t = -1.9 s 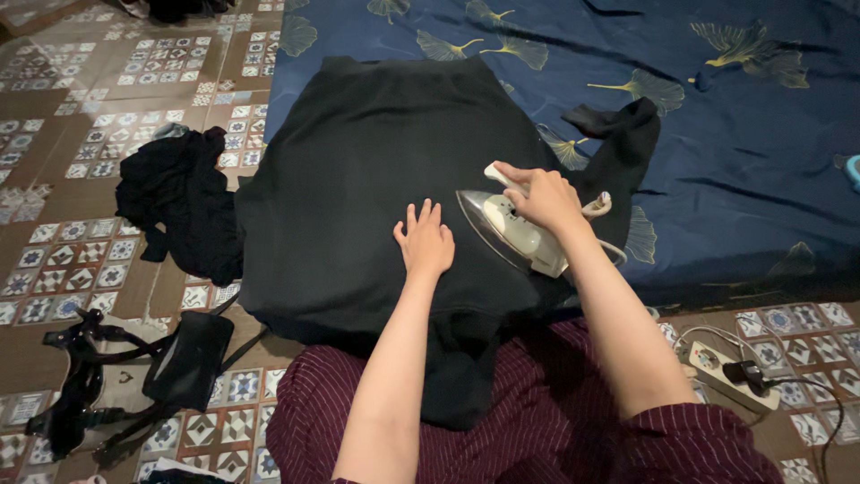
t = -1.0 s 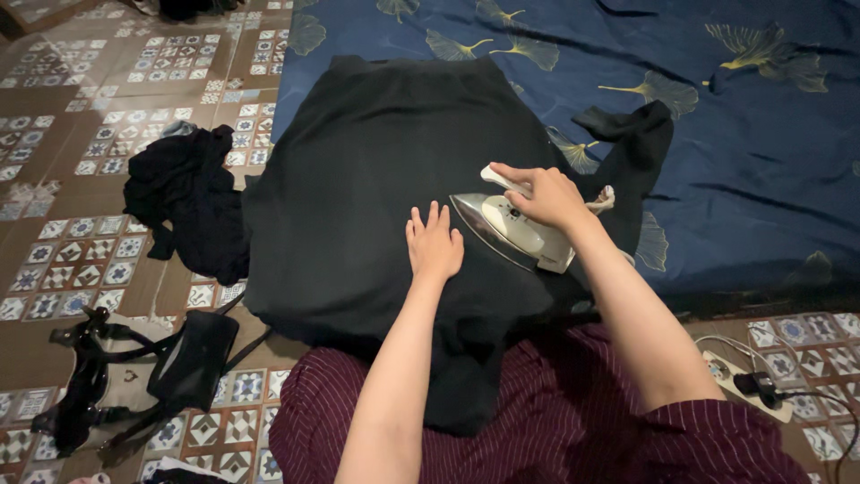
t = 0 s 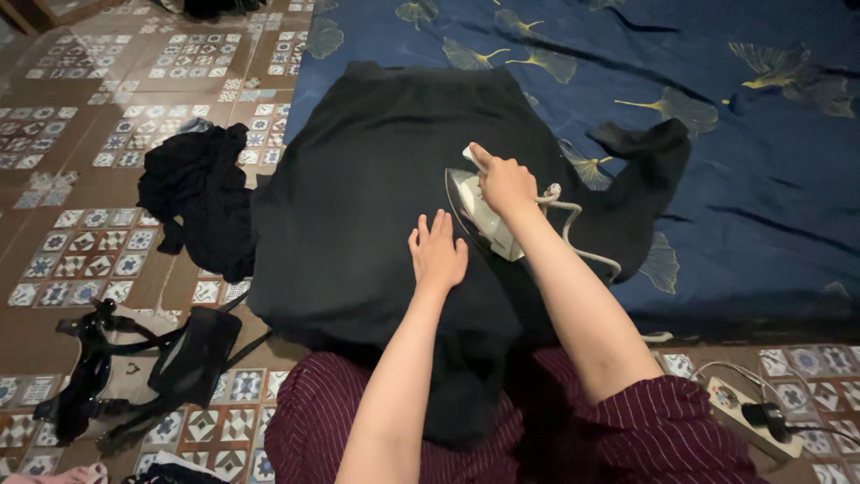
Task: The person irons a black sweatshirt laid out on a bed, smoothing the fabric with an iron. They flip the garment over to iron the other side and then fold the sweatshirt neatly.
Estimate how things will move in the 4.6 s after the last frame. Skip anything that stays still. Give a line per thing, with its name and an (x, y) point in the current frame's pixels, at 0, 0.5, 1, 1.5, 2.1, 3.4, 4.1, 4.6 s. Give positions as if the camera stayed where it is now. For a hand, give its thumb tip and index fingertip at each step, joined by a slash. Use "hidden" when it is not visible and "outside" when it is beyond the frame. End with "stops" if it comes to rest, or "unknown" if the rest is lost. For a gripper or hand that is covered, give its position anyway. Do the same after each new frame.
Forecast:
white clothes iron: (486, 212) (530, 247) (514, 211) (510, 204) (530, 226) (536, 207) (536, 207) (535, 196)
left hand: (458, 241)/(444, 214) (456, 235)/(443, 208) (465, 237)/(450, 207) (455, 229)/(437, 203) (455, 233)/(446, 201) (472, 237)/(461, 204) stops
right hand: (481, 176)/(472, 144) (525, 209)/(518, 168) (516, 169)/(511, 139) (511, 162)/(505, 131) (533, 187)/(527, 154) (543, 162)/(536, 137) (548, 159)/(536, 137) (546, 152)/(540, 127)

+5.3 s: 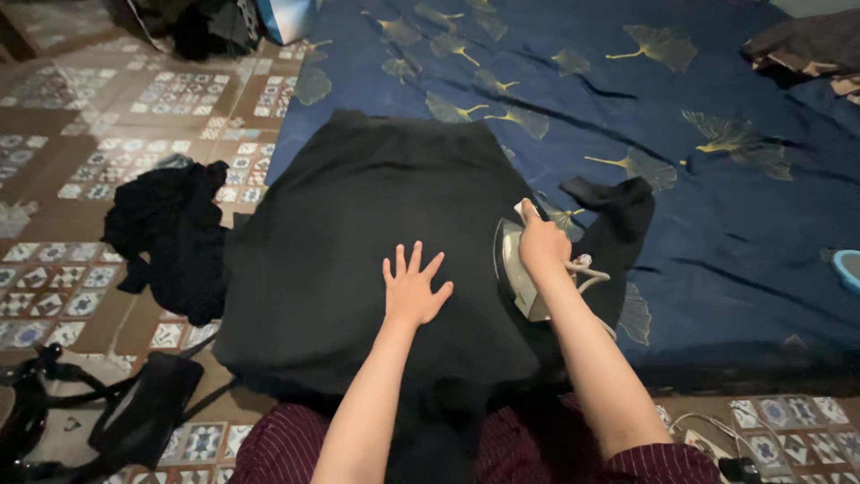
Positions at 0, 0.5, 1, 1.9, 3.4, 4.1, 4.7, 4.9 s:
white clothes iron: (525, 266) (532, 234) (537, 253) (536, 252) (505, 276) (472, 253) (476, 294) (453, 267)
left hand: (451, 285)/(441, 252) (453, 285)/(441, 251) (454, 287)/(443, 254) (451, 286)/(439, 254) (422, 269)/(409, 234) (413, 277)/(387, 243) (343, 282)/(321, 253) (347, 279)/(325, 250)
right hand: (536, 226)/(526, 198) (541, 191)/(540, 169) (548, 213)/(543, 187) (537, 217)/(535, 186) (500, 242)/(489, 203) (465, 225)/(457, 189) (469, 261)/(455, 223) (443, 235)/(432, 199)

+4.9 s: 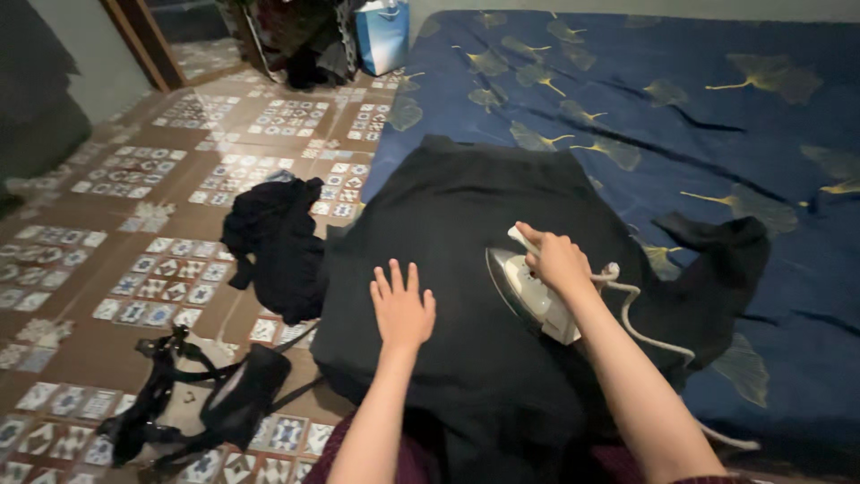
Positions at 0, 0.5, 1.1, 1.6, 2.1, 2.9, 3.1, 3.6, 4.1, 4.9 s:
white clothes iron: (535, 292) (544, 305) (507, 273) (508, 306) (495, 264) (473, 307) (451, 287) (446, 322) (423, 336) (425, 356)
left hand: (428, 293)/(410, 263) (432, 289)/(416, 261) (438, 289)/(420, 260) (421, 285)/(398, 257) (422, 286)/(402, 258) (352, 291)/(352, 274) (352, 296)/(352, 279) (360, 283)/(361, 267) (361, 286)/(362, 269) (357, 283)/(356, 266)
right hand: (527, 259)/(518, 222) (538, 272)/(516, 234) (499, 242)/(487, 208) (506, 283)/(475, 248) (493, 237)/(481, 201) (467, 280)/(440, 244) (447, 262)/(427, 225) (444, 302)/(409, 277) (426, 326)/(386, 302) (431, 353)/(389, 336)

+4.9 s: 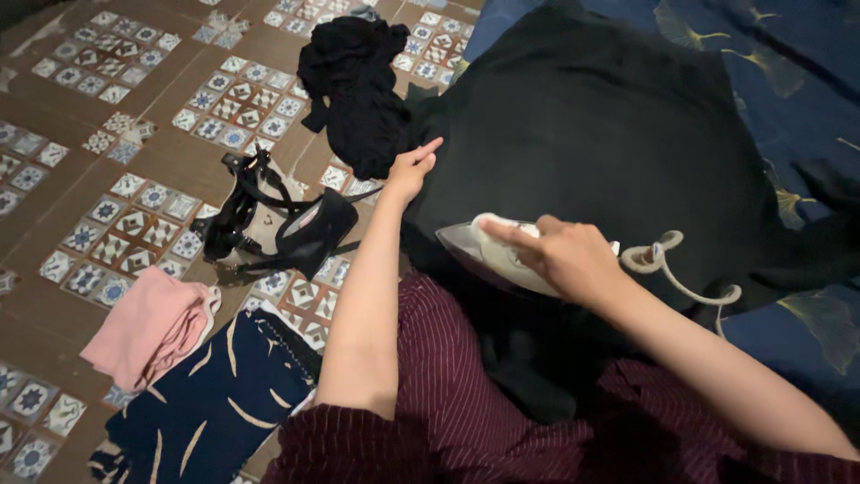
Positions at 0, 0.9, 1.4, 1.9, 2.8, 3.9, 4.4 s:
white clothes iron: (517, 255) (530, 208) (527, 153) (536, 173) (580, 187) (610, 173) (639, 213)
left hand: (435, 158)/(437, 138) (428, 164)/(435, 148) (469, 162)/(470, 140) (478, 192)/(484, 173) (527, 201)/(524, 162) (555, 205)/(551, 159) (568, 204)/(548, 154)
right hand: (522, 253)/(484, 223) (536, 181)/(514, 128) (533, 123)/(521, 68) (540, 144)/(530, 89) (593, 153)/(589, 101) (645, 128)/(637, 92) (668, 173)/(661, 129)

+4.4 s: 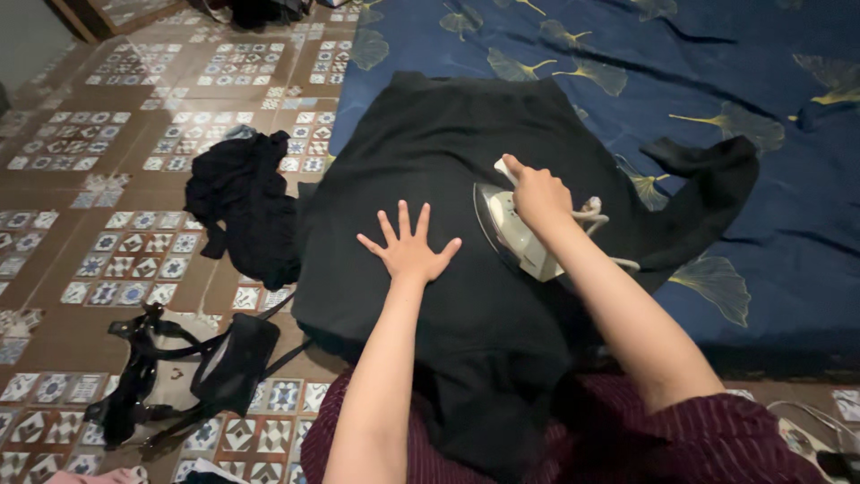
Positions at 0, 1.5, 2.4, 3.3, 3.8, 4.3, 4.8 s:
white clothes iron: (517, 230) (538, 188) (570, 184) (606, 190) (641, 247) (742, 230) (848, 219)
left hand: (457, 243)/(425, 205) (450, 234)/(441, 198) (447, 227)/(434, 195) (450, 221)/(434, 190) (461, 248)/(436, 214) (558, 285)/(531, 246) (678, 357)/(689, 281)
right hand: (525, 189)/(504, 155) (552, 140)/(541, 119) (588, 133)/(581, 116) (628, 138)/(630, 122) (664, 188)/(661, 173) (778, 207)/(793, 188) (845, 239)/outside

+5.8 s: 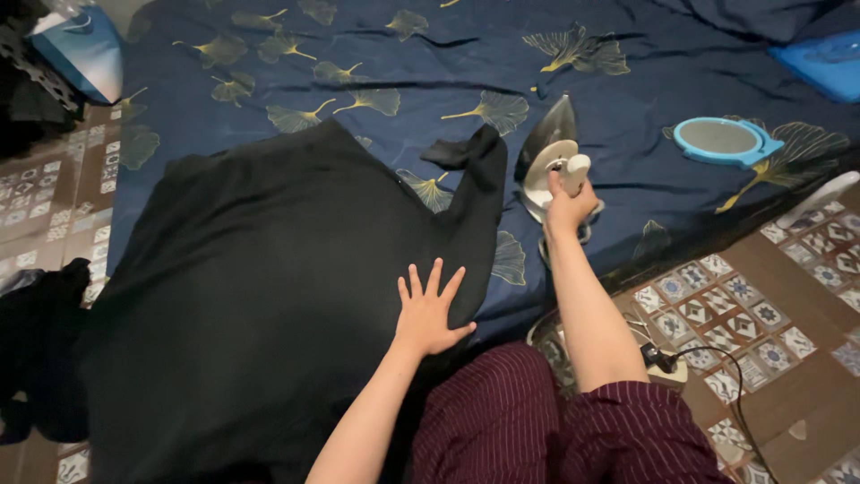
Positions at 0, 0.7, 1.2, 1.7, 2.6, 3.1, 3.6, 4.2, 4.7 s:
white clothes iron: (554, 165) (542, 167) (530, 176) (530, 176) (530, 176) (530, 176) (530, 176) hidden hidden
black sweatshirt: (269, 293) (269, 293) (269, 293) (273, 272) (314, 334) (335, 355) (352, 338) (352, 329) (342, 303)
left hand: (472, 329)/(461, 268) (475, 329)/(462, 271) (341, 346)/(326, 321) (211, 403)/(145, 417) outside outside (217, 337)/(190, 314) (187, 232)/(174, 243) (130, 200)/(126, 214)
right hand: (551, 174)/(564, 172) (532, 196)/(560, 182) (444, 299)/(463, 272) (407, 318)/(417, 295) (469, 381)/(479, 312) (519, 465)/(512, 402) (394, 243)/(402, 214) (353, 179)/(368, 166) (356, 132)/(367, 128)

